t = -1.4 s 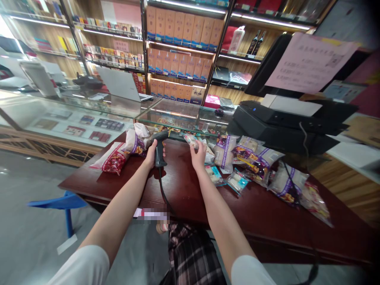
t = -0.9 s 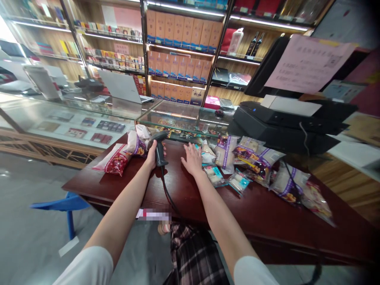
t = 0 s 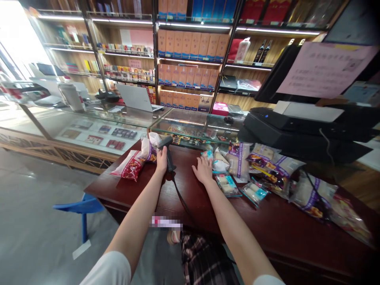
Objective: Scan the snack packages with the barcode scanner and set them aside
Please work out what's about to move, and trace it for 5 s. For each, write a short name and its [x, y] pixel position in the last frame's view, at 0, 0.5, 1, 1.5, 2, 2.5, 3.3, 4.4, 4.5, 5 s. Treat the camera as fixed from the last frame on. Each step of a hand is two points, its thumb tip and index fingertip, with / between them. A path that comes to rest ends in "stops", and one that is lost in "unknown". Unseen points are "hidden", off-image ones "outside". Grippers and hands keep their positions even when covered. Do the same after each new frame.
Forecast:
black handheld barcode scanner: [167, 154] [170, 152] [169, 151] [154, 147] [145, 148] [153, 151] [160, 152] [174, 157] [175, 157] [178, 160]
white translucent snack packet: [154, 139] [154, 139] [154, 139] [156, 139] [157, 140] [167, 144] [180, 146] [205, 148] stops
left hand: [165, 146]/[168, 151] [169, 147]/[168, 145] [165, 146]/[167, 145] [150, 143]/[152, 142] [137, 144]/[146, 142] [145, 145]/[156, 143] [154, 144]/[165, 144] [172, 148]/[182, 152] [174, 148]/[184, 152] [178, 150]/[187, 153]
right hand: [194, 166]/[197, 158] [194, 165]/[197, 158] [196, 163]/[197, 156] [171, 153]/[169, 144] [160, 151]/[162, 140] [173, 153]/[172, 144] [181, 152]/[184, 145] [216, 155]/[212, 153] [217, 156]/[213, 153] [217, 158]/[215, 152]

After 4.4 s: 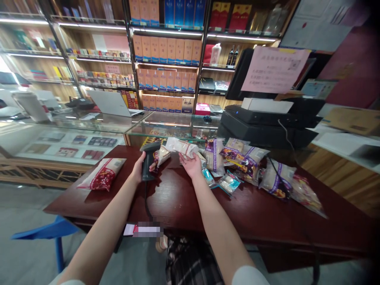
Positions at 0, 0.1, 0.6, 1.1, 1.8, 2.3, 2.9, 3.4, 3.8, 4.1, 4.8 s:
black handheld barcode scanner: [148, 160] [149, 160] [153, 162] [155, 164] [154, 164] [156, 164] [155, 164] [153, 163] [149, 158] [143, 157] [137, 157]
white translucent snack packet: [181, 147] [181, 147] [182, 147] [183, 144] [183, 146] [183, 145] [182, 146] [182, 145] [184, 146] [190, 149] [194, 155]
left hand: [146, 151]/[157, 154] [147, 151]/[158, 154] [151, 153]/[162, 154] [154, 154]/[165, 159] [153, 155]/[164, 162] [154, 155]/[164, 160] [153, 155]/[164, 158] [151, 153]/[162, 156] [145, 150]/[156, 154] [137, 149]/[149, 152] [131, 148]/[141, 151]
right hand: [192, 153]/[188, 152] [193, 154]/[189, 151] [193, 156]/[191, 150] [193, 154]/[189, 151] [190, 158]/[191, 152] [189, 158]/[191, 152] [189, 158]/[190, 153] [190, 158]/[190, 152] [190, 156]/[193, 150] [187, 159]/[186, 150] [181, 165]/[181, 157]

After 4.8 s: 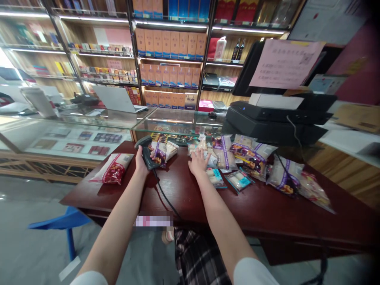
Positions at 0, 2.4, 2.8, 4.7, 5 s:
black handheld barcode scanner: [146, 153] [166, 163] [165, 163] [148, 159] [148, 159]
clear packet of beige snacks: [171, 150] [192, 152] [191, 152] [211, 146] [211, 147]
left hand: [140, 144]/[150, 147] [165, 156]/[174, 159] [163, 154]/[173, 158] [144, 149]/[153, 152] [141, 149]/[151, 153]
right hand: [188, 161]/[188, 153] [201, 151]/[192, 149] [198, 151]/[192, 149] [196, 160]/[201, 151] [196, 159]/[198, 148]

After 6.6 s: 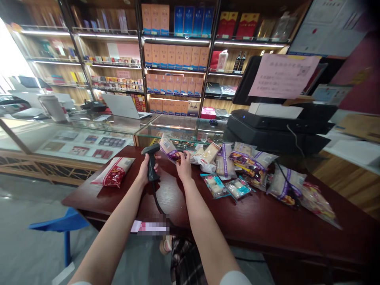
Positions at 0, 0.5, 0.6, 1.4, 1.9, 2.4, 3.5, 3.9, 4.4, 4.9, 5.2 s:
black handheld barcode scanner: [152, 161] [152, 161] [152, 160] [153, 161] [149, 159] [147, 160] [158, 158] [145, 158] [145, 158] [141, 158] [149, 157]
purple-striped snack bag: [169, 148] [169, 149] [169, 149] [176, 151] [174, 156] [176, 159] stops
red and clear snack bag: [115, 172] [115, 172] [115, 172] [115, 172] [115, 172] [115, 172] [141, 163] [155, 159] [164, 162] [170, 154] [185, 150]
left hand: [147, 153]/[160, 157] [148, 153]/[158, 154] [148, 153]/[158, 155] [148, 153]/[160, 155] [142, 152]/[153, 154] [142, 152]/[152, 154] [157, 151]/[164, 155] [144, 149]/[150, 153] [140, 151]/[148, 153] [135, 152]/[144, 152] [145, 150]/[154, 152]
right hand: [179, 162]/[177, 153] [180, 162]/[177, 153] [180, 162]/[177, 153] [184, 162]/[187, 151] [177, 163]/[180, 159] [172, 166]/[174, 159] [180, 162]/[178, 158] [180, 163]/[178, 158] [161, 176]/[163, 163] [173, 158]/[174, 152] [192, 155]/[191, 152]

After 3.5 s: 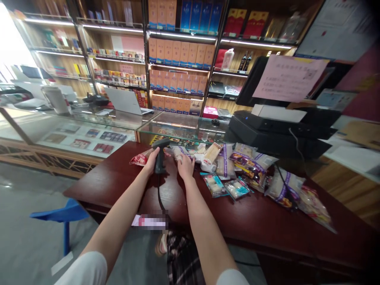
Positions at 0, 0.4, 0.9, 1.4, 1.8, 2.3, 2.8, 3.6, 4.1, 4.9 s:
black handheld barcode scanner: [160, 154] [147, 155] [146, 154] [143, 154] [150, 153] [154, 155] [155, 155] [154, 154] [157, 152] [179, 149]
red and clear snack bag: [142, 158] [156, 155] [166, 159] [172, 151] [187, 148] [180, 148] [182, 150] [184, 153] [188, 153] [188, 153]
left hand: [159, 148]/[165, 152] [146, 145]/[151, 150] [142, 147]/[149, 150] [137, 147]/[146, 148] [147, 146]/[156, 148] [150, 146]/[162, 148] [151, 146]/[163, 149] [150, 150]/[159, 147] [157, 150]/[157, 149] [159, 151]/[162, 148]
right hand: [181, 160]/[179, 156] [181, 160]/[179, 156] [162, 172]/[165, 160] [174, 156]/[175, 149] [193, 153]/[192, 151] [189, 154]/[187, 154] unknown

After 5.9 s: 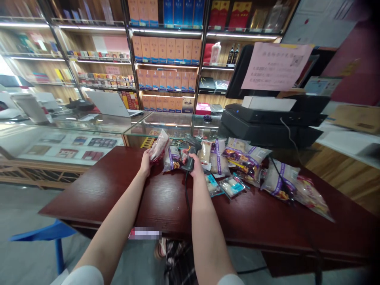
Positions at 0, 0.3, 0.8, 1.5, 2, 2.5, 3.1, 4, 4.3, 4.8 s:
black handheld barcode scanner: [191, 155] [188, 155] [179, 159] [177, 160] [179, 157] [182, 156] [188, 156] [184, 157] stops
purple-striped snack bag: [172, 158] [172, 158] [172, 158] [172, 158] [172, 158] [172, 158] [172, 158] [163, 149] [163, 143] [164, 142]
red and clear snack bag: [162, 149] [156, 148] [152, 148] [153, 148] [150, 140] [132, 163] [132, 160] stops
right hand: [189, 154]/[187, 152] [186, 152]/[183, 149] [177, 154]/[173, 155] [173, 157]/[172, 157] [175, 155]/[171, 154] [179, 152]/[174, 153] [193, 146]/[184, 149] [187, 147]/[182, 150] [184, 149]/[181, 150] [182, 152]/[180, 150]

